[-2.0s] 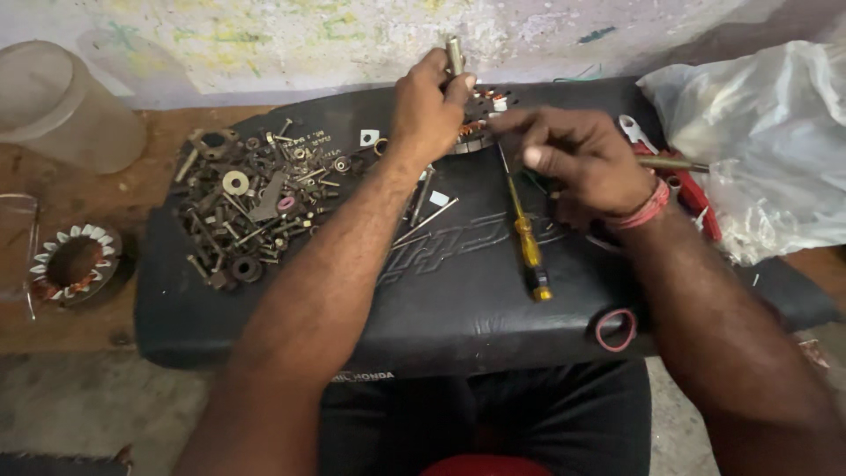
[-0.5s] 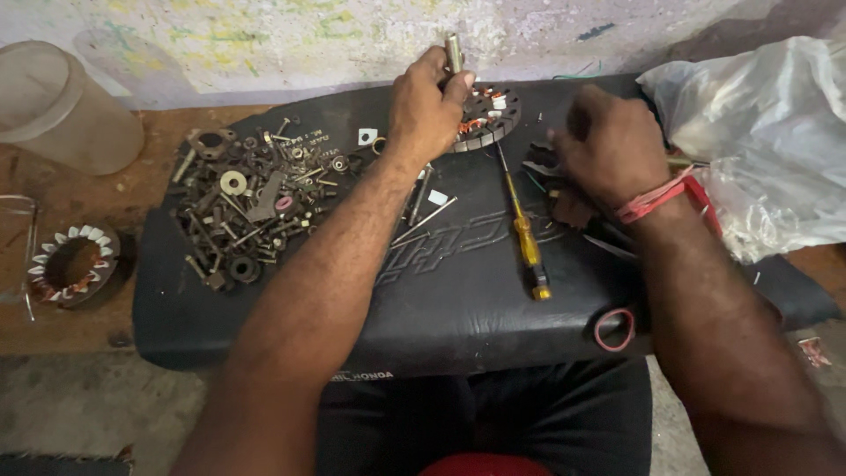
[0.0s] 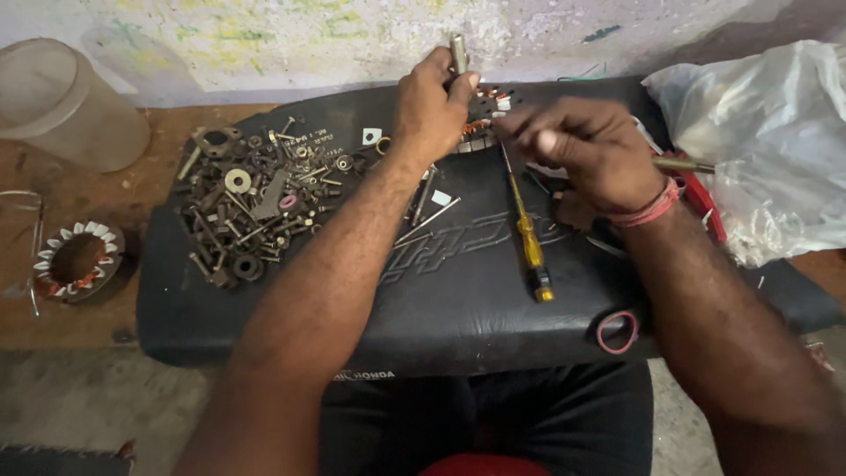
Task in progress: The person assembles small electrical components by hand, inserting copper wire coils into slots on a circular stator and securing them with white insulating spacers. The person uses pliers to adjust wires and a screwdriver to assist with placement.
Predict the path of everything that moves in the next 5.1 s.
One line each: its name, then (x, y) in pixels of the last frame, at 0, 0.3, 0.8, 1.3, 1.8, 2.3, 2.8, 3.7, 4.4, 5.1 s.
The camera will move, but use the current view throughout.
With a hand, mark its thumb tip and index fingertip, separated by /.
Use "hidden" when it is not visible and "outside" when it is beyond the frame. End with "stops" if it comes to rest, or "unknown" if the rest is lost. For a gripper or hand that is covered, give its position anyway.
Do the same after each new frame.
right hand: (541, 140)/(528, 144) (532, 149)/(547, 137) (538, 122)/(553, 141) (535, 170)/(534, 173) (529, 156)/(530, 126) (521, 146)/(530, 145) (519, 148)/(514, 139) (588, 119)/(570, 116) (520, 149)/(526, 133) (518, 162)/(521, 161)

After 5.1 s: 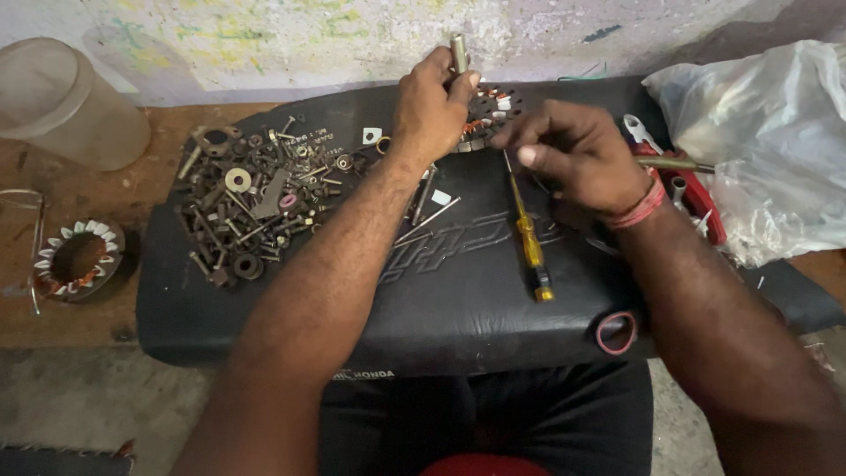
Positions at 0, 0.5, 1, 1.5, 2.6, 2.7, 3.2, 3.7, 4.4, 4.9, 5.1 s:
copper wire bundle: hidden (538, 153) hidden hidden hidden hidden hidden hidden (592, 147) hidden hidden
circular stator with steel shaft: (478, 118) (480, 117) (479, 115) (479, 115) (479, 117) (478, 116) (478, 116) (480, 115) (458, 119) stops
left hand: (472, 74)/(461, 71) (476, 73)/(463, 67) (474, 73)/(462, 66) (474, 73)/(463, 71) (474, 72)/(463, 65) (473, 73)/(463, 69) (473, 71)/(463, 65) (472, 75)/(459, 71) (581, 177)/(570, 60) (547, 141)/(557, 92) (535, 135)/(547, 86)
right hand: (519, 161)/(522, 160) (583, 113)/(582, 119) (540, 146)/(555, 115) (543, 135)/(532, 135) (524, 131)/(534, 126) (509, 166)/(518, 162) (567, 110)/(579, 120) (554, 136)/(573, 153) (629, 113)/(590, 101) (644, 151)/(558, 126) (644, 152)/(552, 118)

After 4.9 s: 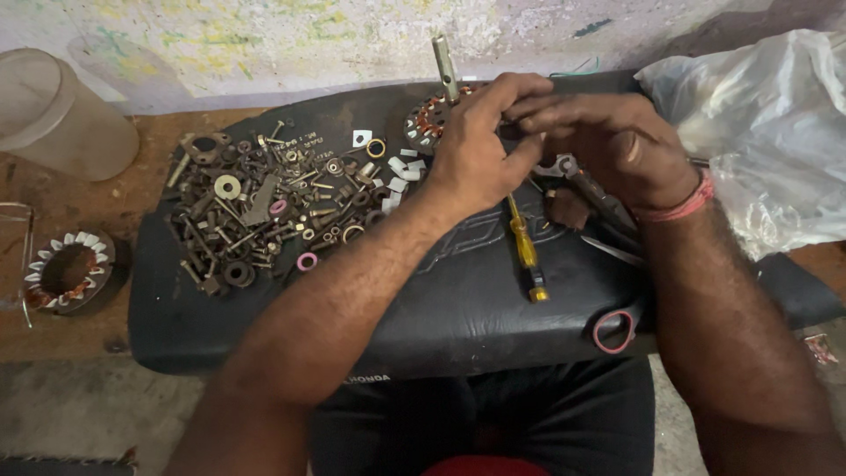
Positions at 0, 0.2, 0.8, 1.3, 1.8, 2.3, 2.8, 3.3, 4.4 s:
copper wire bundle: hidden hidden hidden hidden (530, 110) (528, 114) (533, 119) (538, 124) (531, 129)
left hand: (535, 139)/(543, 89) (523, 133)/(533, 84) (523, 106)/(497, 79) (503, 106)/(500, 96) (517, 92)/(513, 83) (512, 101)/(521, 84) (536, 145)/(559, 75) (526, 121)/(523, 108) (543, 144)/(537, 95)
right hand: (630, 149)/(543, 125) (630, 150)/(537, 117) (609, 165)/(530, 95) (599, 159)/(531, 103) (530, 148)/(530, 92) (530, 139)/(526, 131) (549, 118)/(548, 88) (545, 147)/(544, 137) (540, 142)/(546, 111)

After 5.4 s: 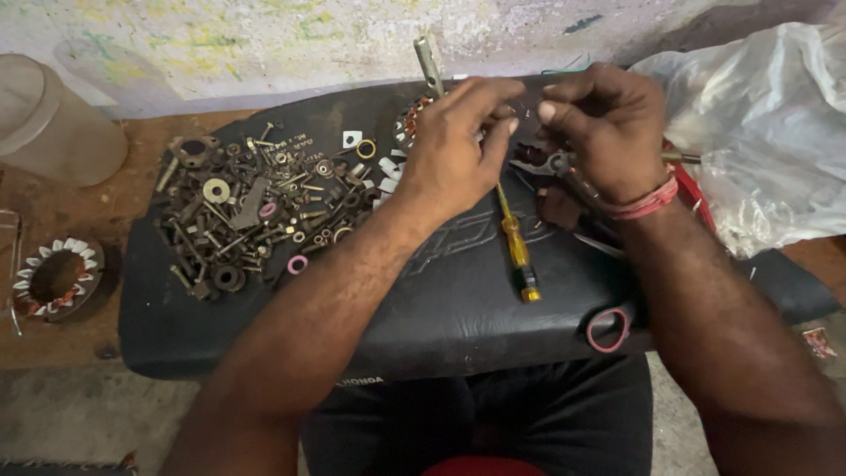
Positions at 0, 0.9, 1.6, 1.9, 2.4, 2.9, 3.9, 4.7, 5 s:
left hand: (506, 125)/(514, 93) (515, 117)/(514, 92) (538, 147)/(536, 95) (501, 112)/(504, 102) (526, 133)/(529, 90) (547, 153)/(512, 62) (501, 110)/(486, 91) (508, 118)/(497, 114) (509, 126)/(503, 107)
right hand: (543, 104)/(551, 99) (537, 117)/(534, 106) (540, 105)/(554, 105) (558, 115)/(540, 104) (527, 127)/(543, 123) (511, 130)/(535, 110) (546, 109)/(542, 105) (532, 123)/(529, 115) (505, 156)/(499, 96)

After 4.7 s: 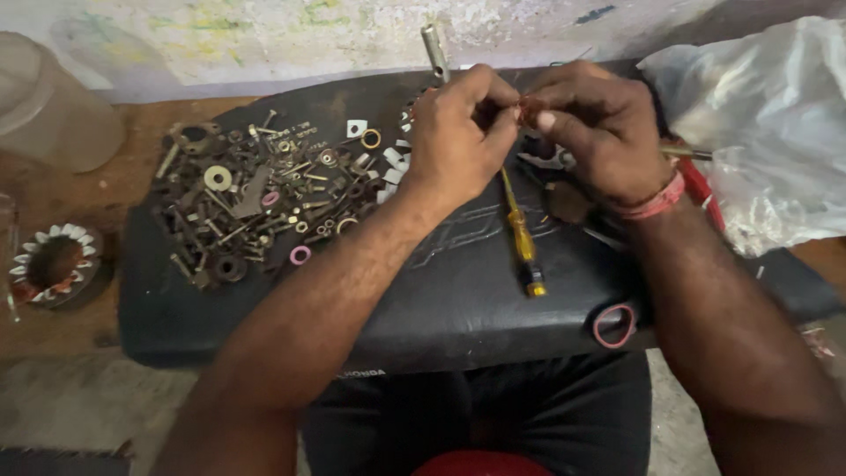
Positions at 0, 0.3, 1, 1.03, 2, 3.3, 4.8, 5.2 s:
left hand: (516, 111)/(505, 107) (516, 119)/(512, 100) (519, 115)/(525, 105) (522, 116)/(526, 106) (528, 129)/(511, 122) (532, 119)/(515, 101) (514, 111)/(509, 102) (517, 130)/(524, 89)
right hand: (542, 117)/(538, 108) (514, 149)/(509, 87) (552, 101)/(523, 108) (550, 100)/(525, 107) (535, 122)/(534, 110) (530, 127)/(530, 103) (506, 140)/(523, 98) (536, 117)/(540, 111)

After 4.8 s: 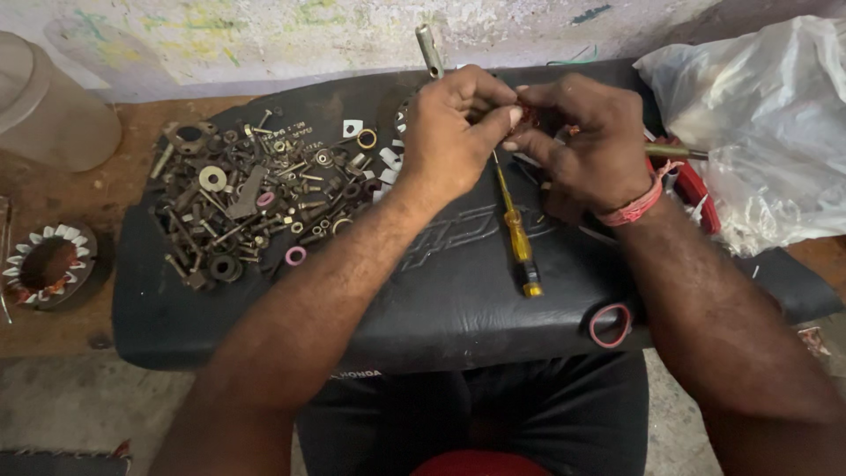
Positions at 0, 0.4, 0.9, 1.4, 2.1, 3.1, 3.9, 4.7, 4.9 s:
copper wire bundle: (527, 116) (530, 111) (518, 116) (517, 124) (537, 130) hidden (552, 93) hidden hidden
circular stator with steel shaft: (410, 112) (410, 112) (410, 112) (410, 112) (410, 112) (410, 112) (458, 111) stops
left hand: (513, 109)/(508, 100) (516, 128)/(523, 87) (513, 117)/(511, 91) (511, 126)/(506, 50) (536, 152)/(524, 112) (534, 153)/(549, 60) (444, 76)/(425, 11) (450, 74)/(435, 6) (449, 75)/(434, 6)
right hand: (505, 138)/(523, 96) (536, 115)/(540, 109) (529, 133)/(517, 108) (509, 141)/(513, 103) (522, 142)/(531, 122) (524, 124)/(522, 110) (546, 101)/(539, 71) (546, 100)/(530, 101) (549, 112)/(529, 114)

